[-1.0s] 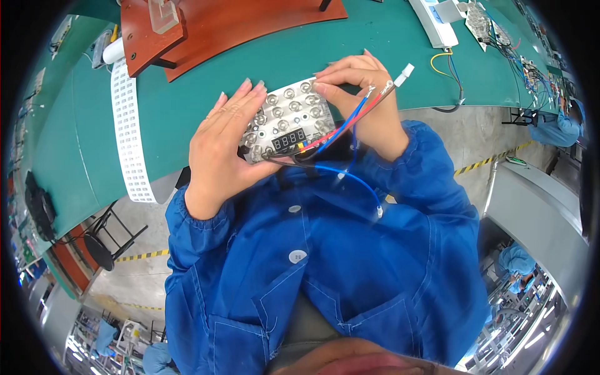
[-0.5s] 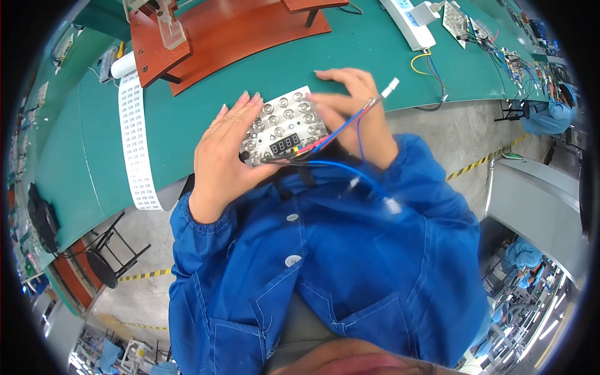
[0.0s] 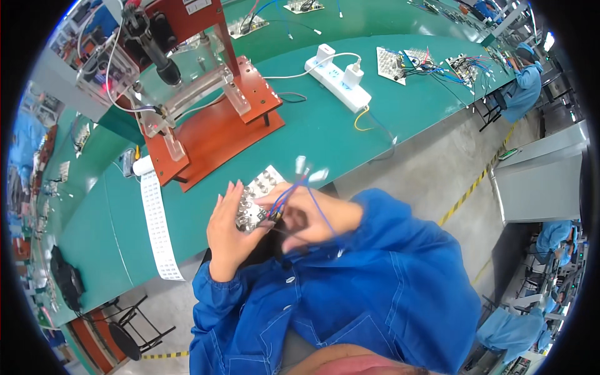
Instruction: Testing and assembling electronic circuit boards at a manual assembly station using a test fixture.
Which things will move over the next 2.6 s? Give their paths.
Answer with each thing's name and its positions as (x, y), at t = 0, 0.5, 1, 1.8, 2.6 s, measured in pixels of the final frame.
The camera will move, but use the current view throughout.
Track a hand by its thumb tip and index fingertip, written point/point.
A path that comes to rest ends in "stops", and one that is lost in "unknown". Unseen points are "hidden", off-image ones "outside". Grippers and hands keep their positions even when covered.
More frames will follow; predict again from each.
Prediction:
white circuit board with springs, digit display and wires: (260, 199) (390, 52) (389, 18) stops
white circuit board with green underside and wires: (391, 65) (391, 65) (391, 65) (389, 70) (303, 236)
left hand: (266, 224)/(241, 182) (255, 213)/(238, 182) (247, 215)/(231, 190) (241, 221)/(234, 201) (272, 229)/(274, 185)
right hand: (285, 238)/(263, 212) (416, 38)/(406, 42) (412, 19)/(411, 20) (415, 53)/(407, 46) (305, 189)/(269, 187)

